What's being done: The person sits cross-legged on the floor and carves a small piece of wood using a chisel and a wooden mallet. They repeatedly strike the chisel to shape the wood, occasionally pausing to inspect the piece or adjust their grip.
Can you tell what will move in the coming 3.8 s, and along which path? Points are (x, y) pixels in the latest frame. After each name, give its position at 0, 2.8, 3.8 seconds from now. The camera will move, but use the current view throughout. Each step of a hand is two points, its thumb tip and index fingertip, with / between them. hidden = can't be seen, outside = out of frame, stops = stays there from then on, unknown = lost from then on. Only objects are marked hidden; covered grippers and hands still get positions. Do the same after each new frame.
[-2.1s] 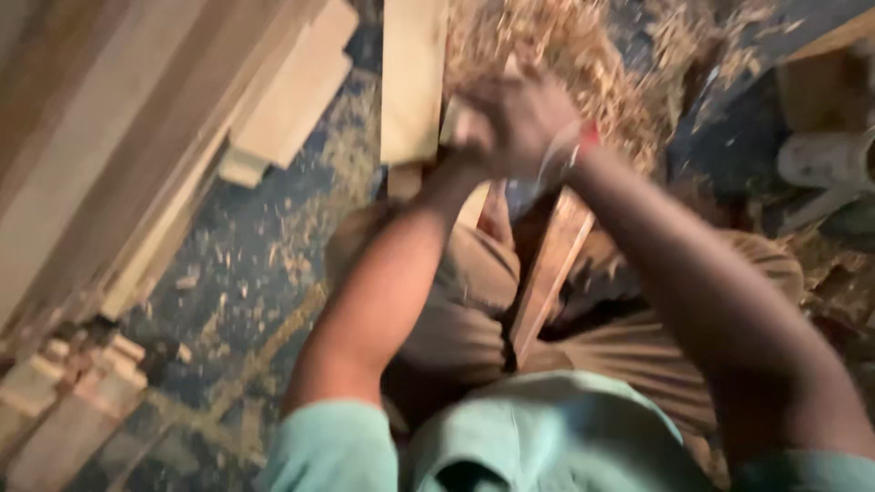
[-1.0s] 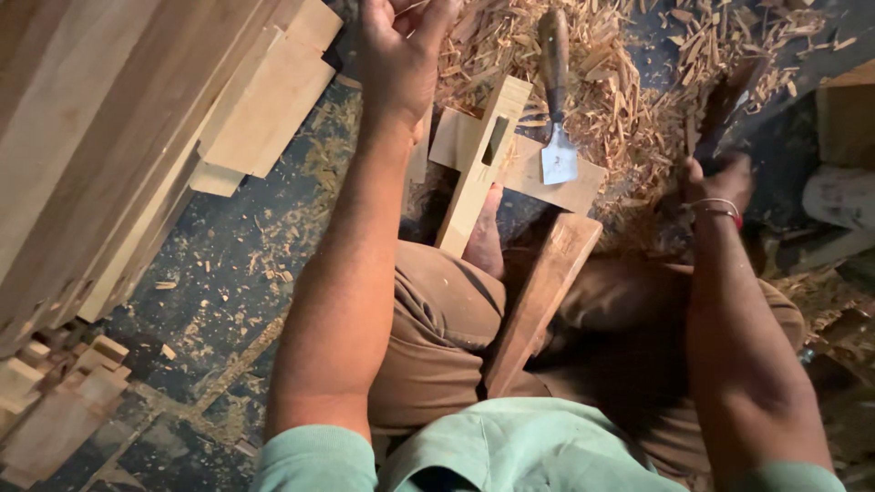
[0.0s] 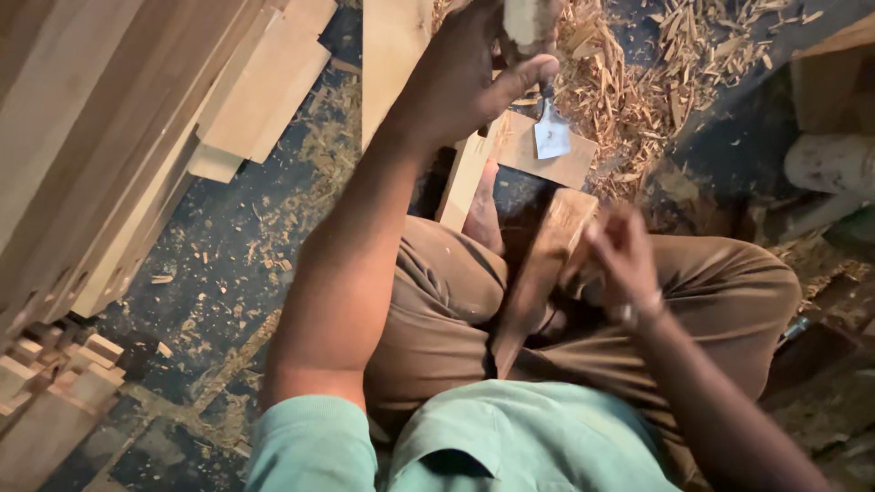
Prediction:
dark wooden club mallet: (544, 276) (637, 178) (569, 141)
left hand: (553, 70)/(542, 10) (571, 32)/(581, 50) (547, 49)/(538, 27)
right hand: (583, 229)/(593, 211) (647, 190)/(703, 121) (649, 185)/(683, 112)

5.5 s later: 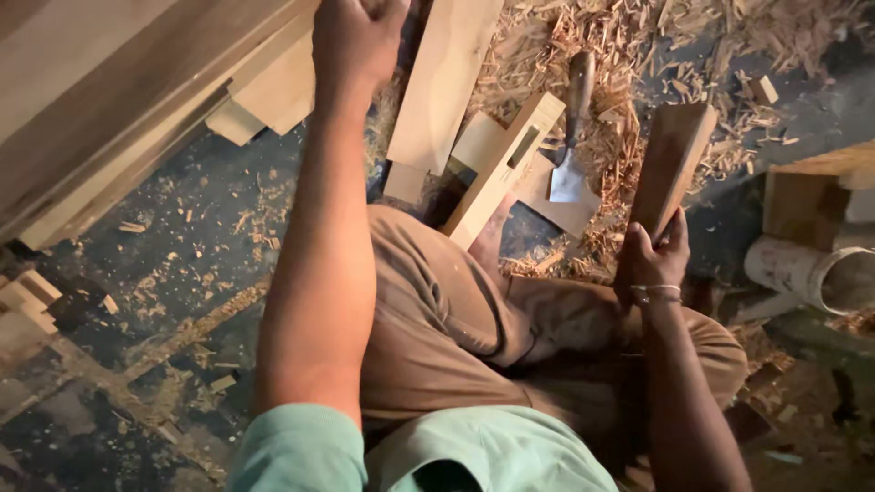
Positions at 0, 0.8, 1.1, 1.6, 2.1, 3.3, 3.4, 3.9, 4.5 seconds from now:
narrow dark-blade chisel with wooden handle: hidden (572, 137) (605, 91) (300, 147) (295, 205) hidden hidden hidden hidden
dark wooden club mallet: (666, 184) (656, 175) (654, 175) (641, 181) (636, 188) (636, 168) stops
long pale wooden rail with mortise slots: (499, 178) (499, 178) (499, 178) (499, 178) (499, 178) (453, 127) (399, 166) outside (170, 443)
left hand: outside (563, 158)/(567, 123) (606, 120)/(603, 54) (298, 179)/(260, 141) (280, 244)/(254, 207) (315, 349)/(296, 330) (294, 333)/(269, 314) outside (85, 392)/(113, 354)
right hand: (637, 225)/(668, 202) (610, 205)/(656, 181) (609, 207)/(662, 184) (598, 235)/(645, 213) (589, 247)/(628, 220) (629, 171)/(673, 149) (630, 170)/(679, 149) (622, 172)/(662, 145) (621, 180)/(658, 152)

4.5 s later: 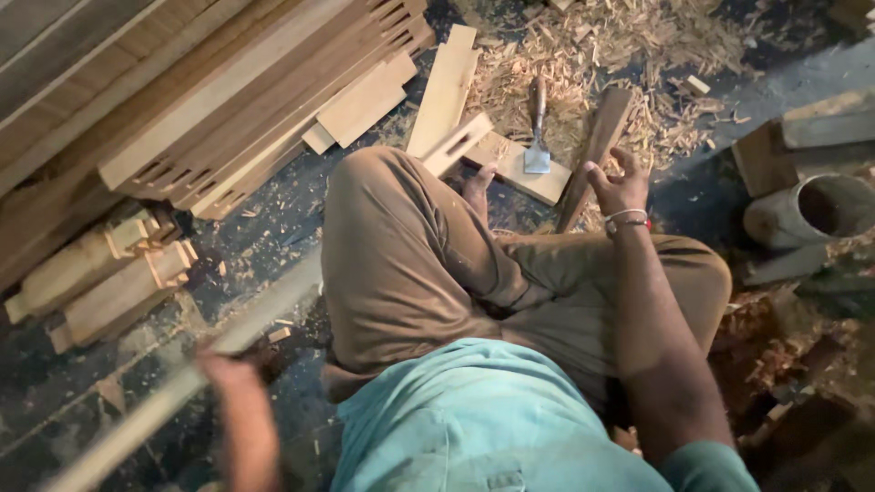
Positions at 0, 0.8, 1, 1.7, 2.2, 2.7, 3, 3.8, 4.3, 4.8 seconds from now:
wide-blade chisel with wooden handle: (539, 124) (539, 124) (539, 124) (539, 124) (539, 124) (539, 124) (540, 126) (490, 93) (442, 62) (456, 77)
long pale wooden rail with mortise slots: (232, 342) (281, 389) (288, 381) (349, 343) (347, 426) (450, 169) stops
left hand: (191, 324)/(215, 310) (328, 334)/(298, 323) (337, 337)/(326, 315) (353, 354)/(343, 349) (358, 336)/(351, 321) (418, 69)/(406, 70) (474, 90)/(462, 90) unknown
right hand: (581, 158)/(612, 139) (587, 165)/(617, 149) (591, 163)/(618, 147) (604, 159)/(621, 143) (600, 187)/(613, 173) (548, 162)/(558, 147) (530, 147)/(544, 138) (576, 179)/(583, 169) (574, 235)/(598, 216) (566, 234)/(615, 197)

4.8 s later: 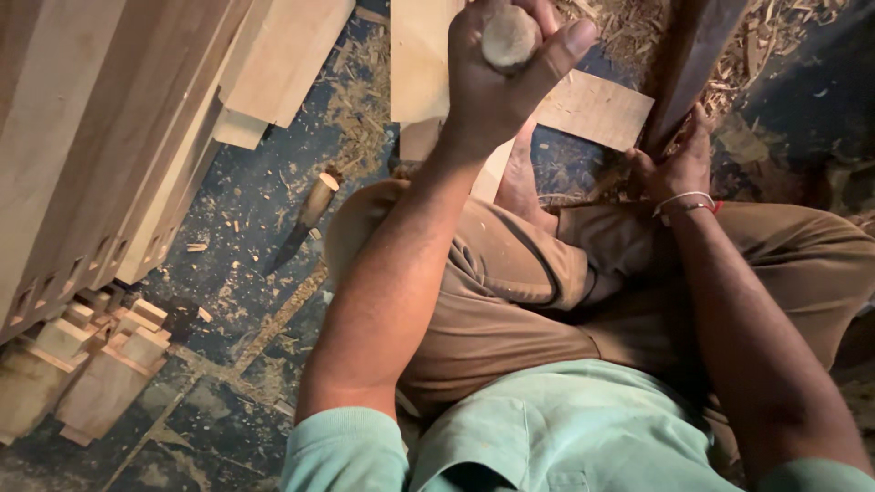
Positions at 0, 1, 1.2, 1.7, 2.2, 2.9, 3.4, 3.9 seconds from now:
wide-blade chisel with wooden handle: (509, 41) (482, 45) (493, 47) hidden hidden hidden hidden hidden
dark wooden club mallet: (690, 68) (707, 86) (748, 72) (611, 76) (638, 88) (662, 103) (734, 106) hidden
left hand: (582, 32)/(550, 52) (554, 32)/(531, 40) (564, 39)/(535, 40) (533, 40)/(495, 0) (540, 34)/(528, 27) (600, 44)/(585, 34) (633, 37)/(599, 45) outside
right hand: (621, 147)/(700, 86) (675, 103)/(676, 105) (697, 104)/(709, 101) (731, 152)/(749, 140) (715, 171)/(734, 168) (730, 185)/(749, 189) (743, 176)/(762, 190) (790, 228)/(802, 253)

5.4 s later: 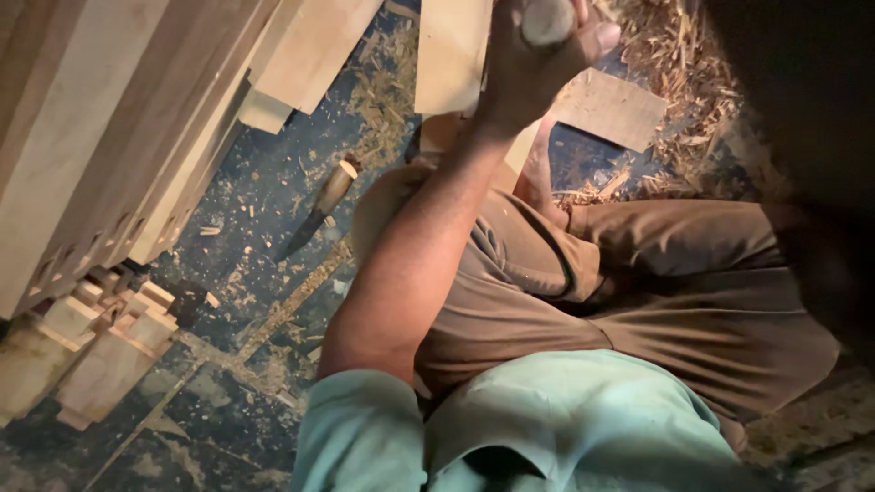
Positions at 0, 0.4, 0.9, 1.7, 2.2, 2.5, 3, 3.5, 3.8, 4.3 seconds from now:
wide-blade chisel with wooden handle: (545, 25) hidden hidden hidden hidden (567, 27) hidden hidden hidden (593, 47)
dark wooden club mallet: (813, 96) (694, 106) (666, 91) (703, 92) (729, 93) (704, 67) (753, 106) (676, 68) (679, 71) (766, 100)
left hand: (598, 39)/(570, 30) (593, 51)/(579, 50) (620, 58)/(608, 42) (629, 6)/(604, 8) (621, 27)/(608, 10) (623, 30)/(600, 11) (599, 27)/(586, 34) (620, 44)/(605, 30) (628, 59)/(613, 32) (625, 66)/(604, 41)
right hand: (777, 190)/(787, 197) (740, 184)/(760, 178) (742, 179)/(768, 162) (760, 242)/(786, 213) (752, 171)/(787, 126) (755, 171)/(796, 120) (757, 182)/(801, 116) (761, 179)/(804, 100) (765, 188)/(803, 103) (767, 194)/(799, 110)

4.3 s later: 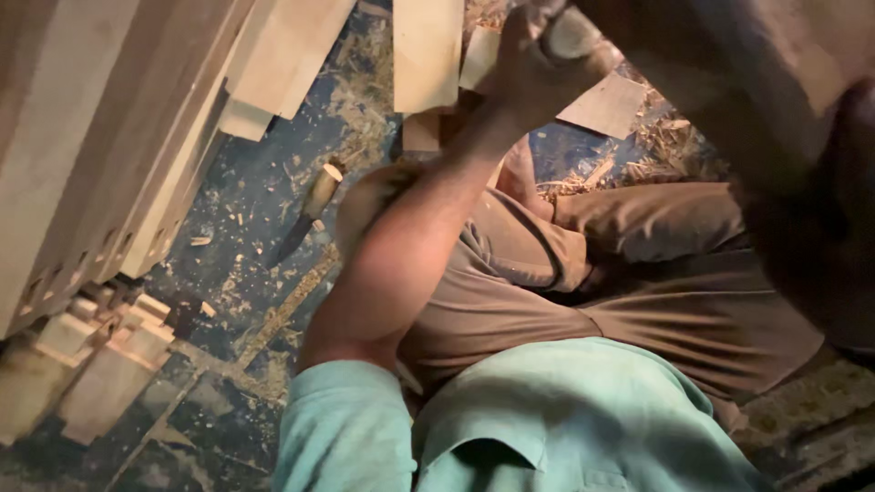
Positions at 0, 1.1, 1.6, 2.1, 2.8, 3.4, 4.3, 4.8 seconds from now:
wide-blade chisel with wooden handle: (569, 37) hidden (571, 5) hidden hidden outside hidden hidden
dark wooden club mallet: (731, 82) (697, 111) (708, 102) stops
right hand: (740, 175)/(762, 90) (706, 199)/(713, 151) (609, 102)/(624, 37) (460, 68)/(505, 21) unknown

